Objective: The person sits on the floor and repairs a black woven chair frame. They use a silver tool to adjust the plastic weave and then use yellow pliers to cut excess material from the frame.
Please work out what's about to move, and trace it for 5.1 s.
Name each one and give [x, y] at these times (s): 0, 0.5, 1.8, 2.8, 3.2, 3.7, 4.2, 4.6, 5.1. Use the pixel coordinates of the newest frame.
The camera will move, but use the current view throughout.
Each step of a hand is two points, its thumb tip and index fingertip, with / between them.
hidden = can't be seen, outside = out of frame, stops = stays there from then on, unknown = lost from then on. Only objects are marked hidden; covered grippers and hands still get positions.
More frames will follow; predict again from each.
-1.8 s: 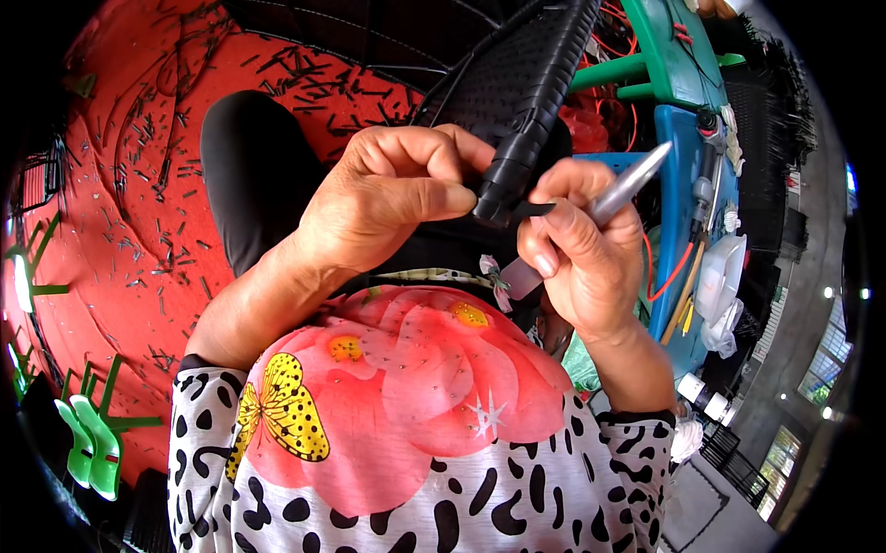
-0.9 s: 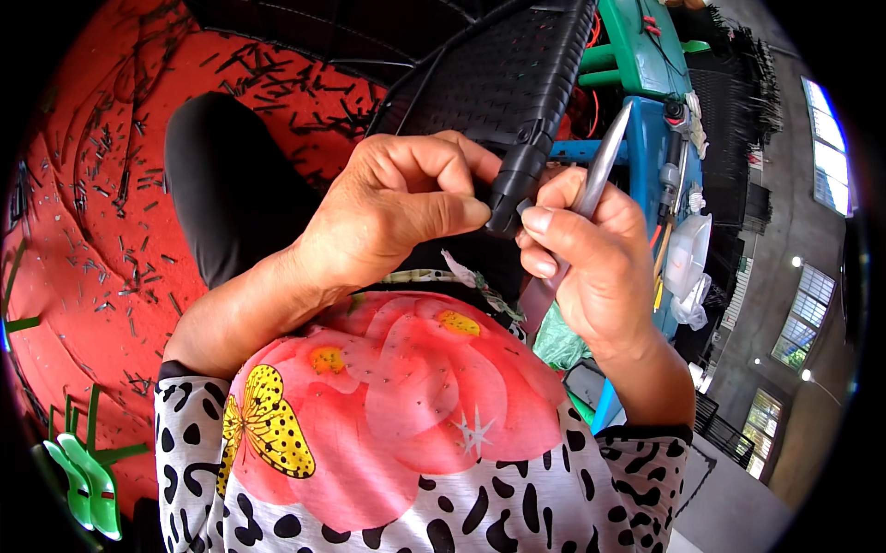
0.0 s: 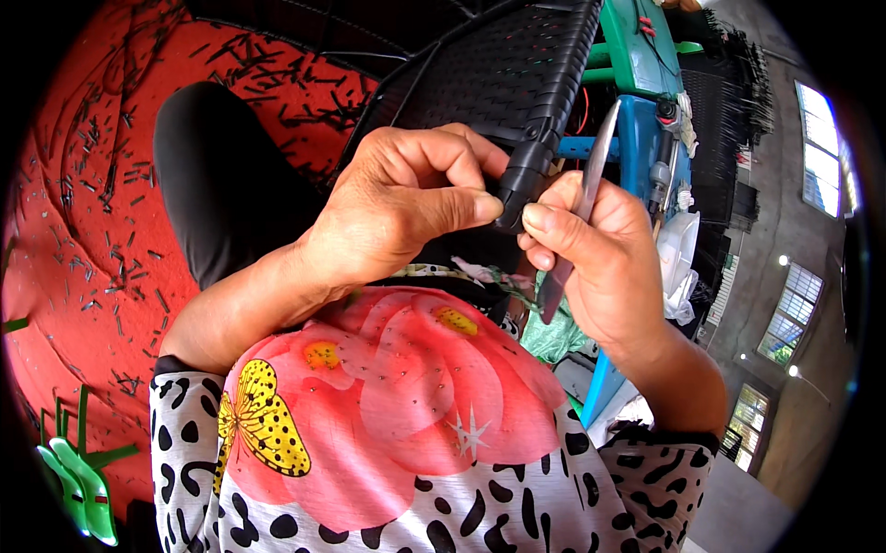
black woven chair frame: [450, 66] [449, 67] [442, 63] [426, 65] [427, 69] [479, 61] [514, 66] [539, 74] [542, 80]
pointed silver weaving tool: [581, 210] [594, 225] [588, 221] [596, 208] [588, 215] [570, 195] [543, 207] [506, 200] [502, 216]
left hand: [492, 208]/[478, 217] [489, 212]/[475, 225] [485, 228]/[465, 235] [491, 229]/[468, 235] [488, 221]/[473, 229] [521, 190]/[486, 219] [493, 181]/[446, 212] [498, 167]/[461, 199] [488, 174]/[470, 205]
right hand: [530, 210]/[540, 232] [551, 208]/[535, 219] [535, 201]/[535, 221] [525, 207]/[546, 217] [539, 203]/[552, 193] [548, 176]/[549, 189] [547, 197]/[523, 204] [498, 213]/[501, 206] [516, 201]/[501, 210]

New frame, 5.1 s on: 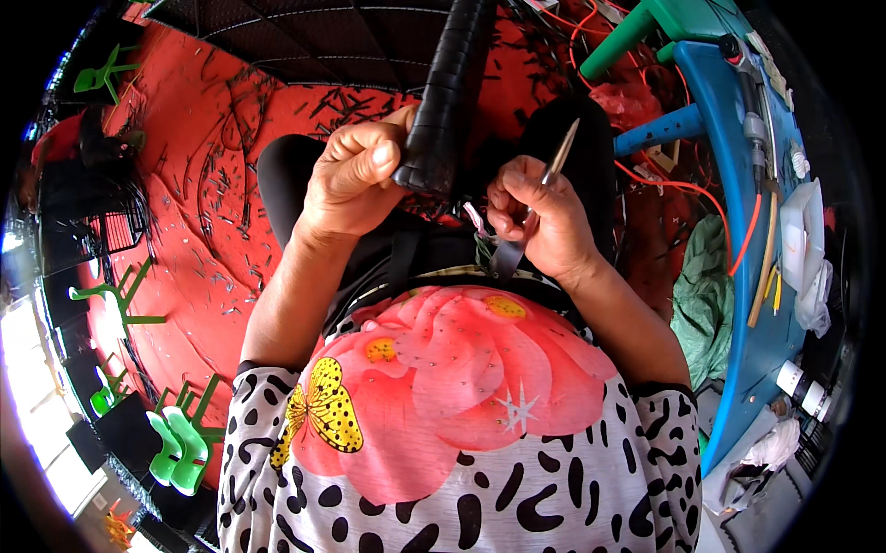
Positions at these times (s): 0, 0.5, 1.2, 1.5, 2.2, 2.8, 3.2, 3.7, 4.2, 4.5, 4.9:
black woven chair frame: [401, 55] [413, 33] [470, 16] [407, 7] [374, 38] [359, 50] [367, 55] [373, 55] [417, 49] [421, 36] [427, 47]
pointed silver weaving tool: [539, 200] [607, 189] [732, 295] [732, 295] hidden hidden hidden hidden hidden hidden hidden
left hand: [382, 149]/[399, 181] [355, 161]/[351, 177] [376, 151]/[350, 184] [404, 140]/[380, 183] [422, 155]/[416, 192] [429, 157]/[378, 180] [416, 169]/[389, 186] [448, 189]/[440, 162] [538, 157]/[528, 125] [555, 110]/[541, 86] [563, 94]/[545, 77]
right hand: [515, 175]/[513, 190] [585, 175]/[587, 188] [763, 256]/[767, 253] [775, 306]/[785, 303] [503, 21]/outside [424, 65]/[412, 41] [430, 62]/[403, 38] [443, 47]/[423, 31] [555, 88]/[542, 64] [574, 29]/[559, 36] [551, 29]/[560, 31]

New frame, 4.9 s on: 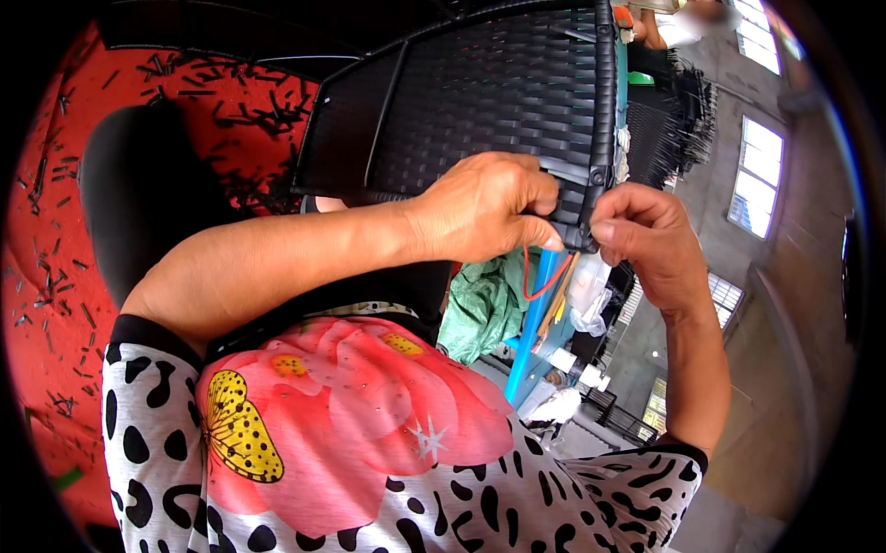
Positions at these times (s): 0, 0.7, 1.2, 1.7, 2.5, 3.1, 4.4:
black woven chair frame: [436, 90] [439, 81] [442, 87] [434, 84] [430, 81] [423, 81] [478, 66]
left hand: [553, 248]/[535, 210] [564, 230]/[553, 201] [575, 246]/[555, 242] [552, 266]/[542, 250] [557, 251]/[553, 211] [558, 248]/[555, 212] [550, 249]/[534, 255]
right hand: [597, 228]/[595, 224] [614, 228]/[615, 219] [601, 229]/[600, 222] [583, 233]/[589, 229] [594, 234]/[606, 231] [589, 248]/[591, 229] [558, 268]/[578, 252]

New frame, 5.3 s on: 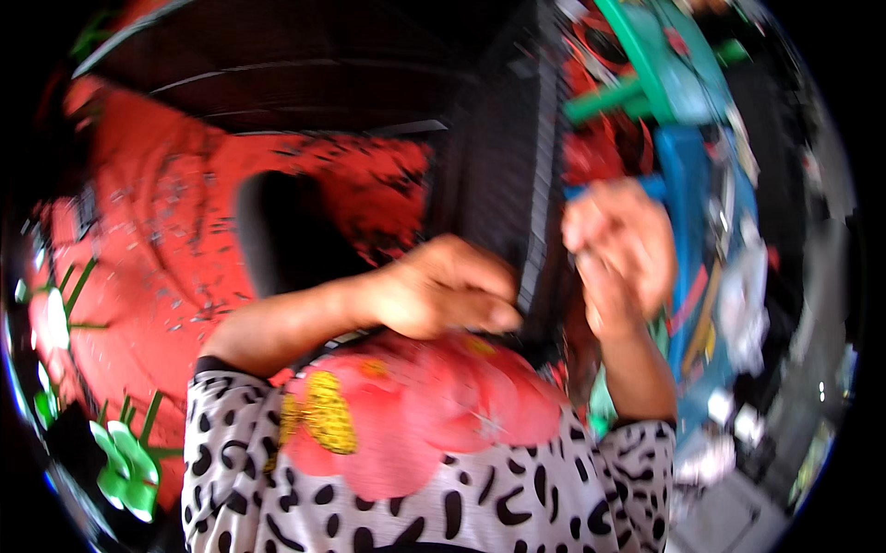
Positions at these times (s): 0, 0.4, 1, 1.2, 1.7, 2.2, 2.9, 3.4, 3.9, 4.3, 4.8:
black woven chair frame: [450, 118] [324, 59] [321, 46] [321, 52] [392, 143] [428, 132] [431, 135] [407, 167] [384, 176] [419, 144] [455, 114]
left hand: [513, 316]/[482, 322] [568, 330]/[527, 339] [538, 362]/[496, 360] [503, 346]/[467, 347] [453, 319]/[424, 340] [500, 311]/[462, 335] [472, 301]/[454, 328] [477, 295]/[483, 309] [487, 311]/[481, 275] [560, 271]/[550, 234] [607, 189]/[591, 156]
right hand: [573, 250]/[600, 190] [496, 223]/[484, 173] [466, 259]/[449, 204] [478, 268]/[470, 209] [472, 184]/[462, 163] [437, 170]/[441, 149] [465, 167]/[467, 145] [510, 311]/[504, 288] [506, 313]/[515, 307] [576, 258]/[584, 256] [633, 168]/[630, 159]

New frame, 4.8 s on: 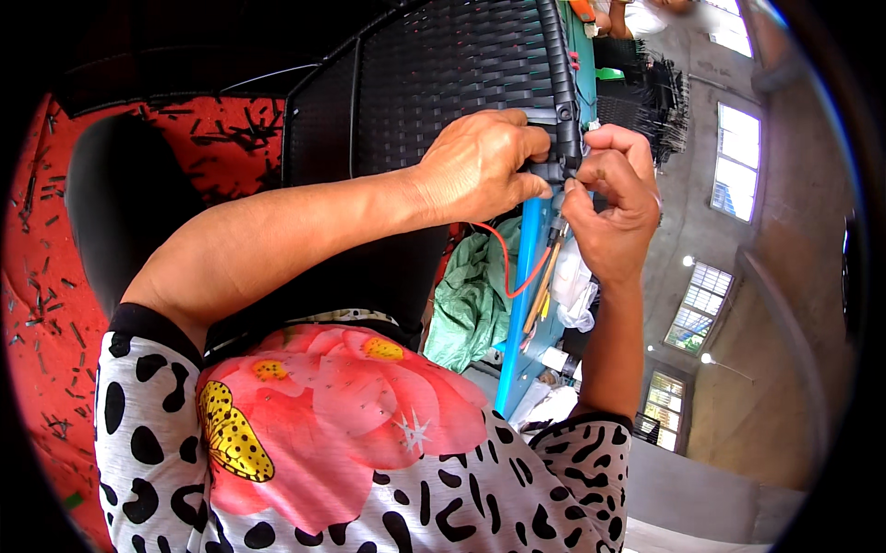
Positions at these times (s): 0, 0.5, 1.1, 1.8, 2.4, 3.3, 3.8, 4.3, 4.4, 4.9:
left hand: [537, 189]/[530, 157] [544, 177]/[539, 146] [548, 176]/[540, 143] [542, 172]/[557, 141] [544, 162]/[566, 139] [547, 164]/[561, 147] [565, 147]/[563, 141] [566, 137]/[556, 133] [562, 135]/[553, 133] [555, 133]/[566, 131]
right hand: [575, 182]/[582, 178] [579, 170]/[584, 164] [578, 162]/[586, 148] [580, 162]/[587, 149] [581, 160]/[589, 150] [586, 160]/[597, 157] [587, 159]/[593, 150] [587, 154]/[593, 143] stops

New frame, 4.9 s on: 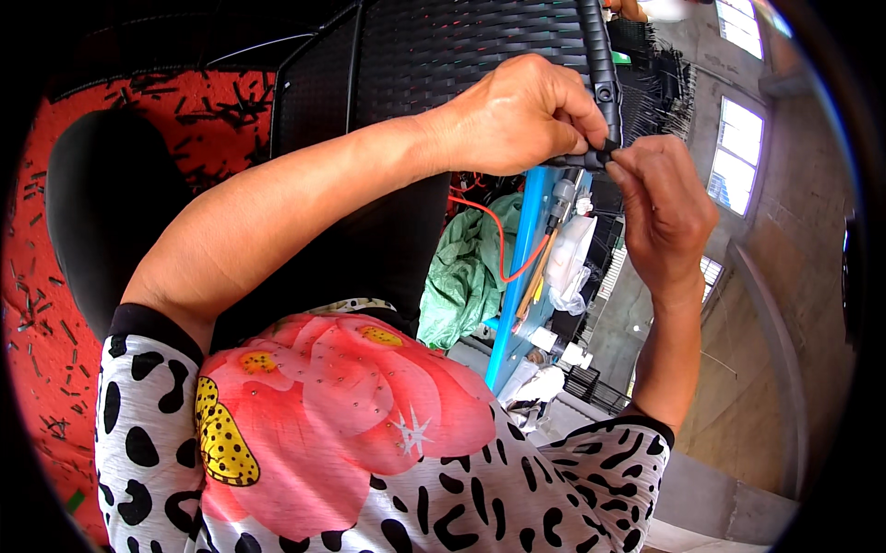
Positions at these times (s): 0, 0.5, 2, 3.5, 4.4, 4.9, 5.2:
black woven chair frame: [415, 62] [414, 69] [401, 70] [447, 51] [419, 64] [392, 75] [388, 74]
left hand: [580, 142]/[592, 141] [566, 169]/[567, 142] [558, 181]/[555, 144] [591, 180]/[551, 200] [561, 193]/[545, 214] [535, 217]/[545, 201] [530, 213]/[546, 187]
right hand: [616, 166]/[626, 160] [617, 176]/[622, 172] [593, 162]/[584, 152] [652, 107]/[632, 79] [583, 200]/[569, 178] [568, 194]/[566, 187] [570, 191]/[572, 190]

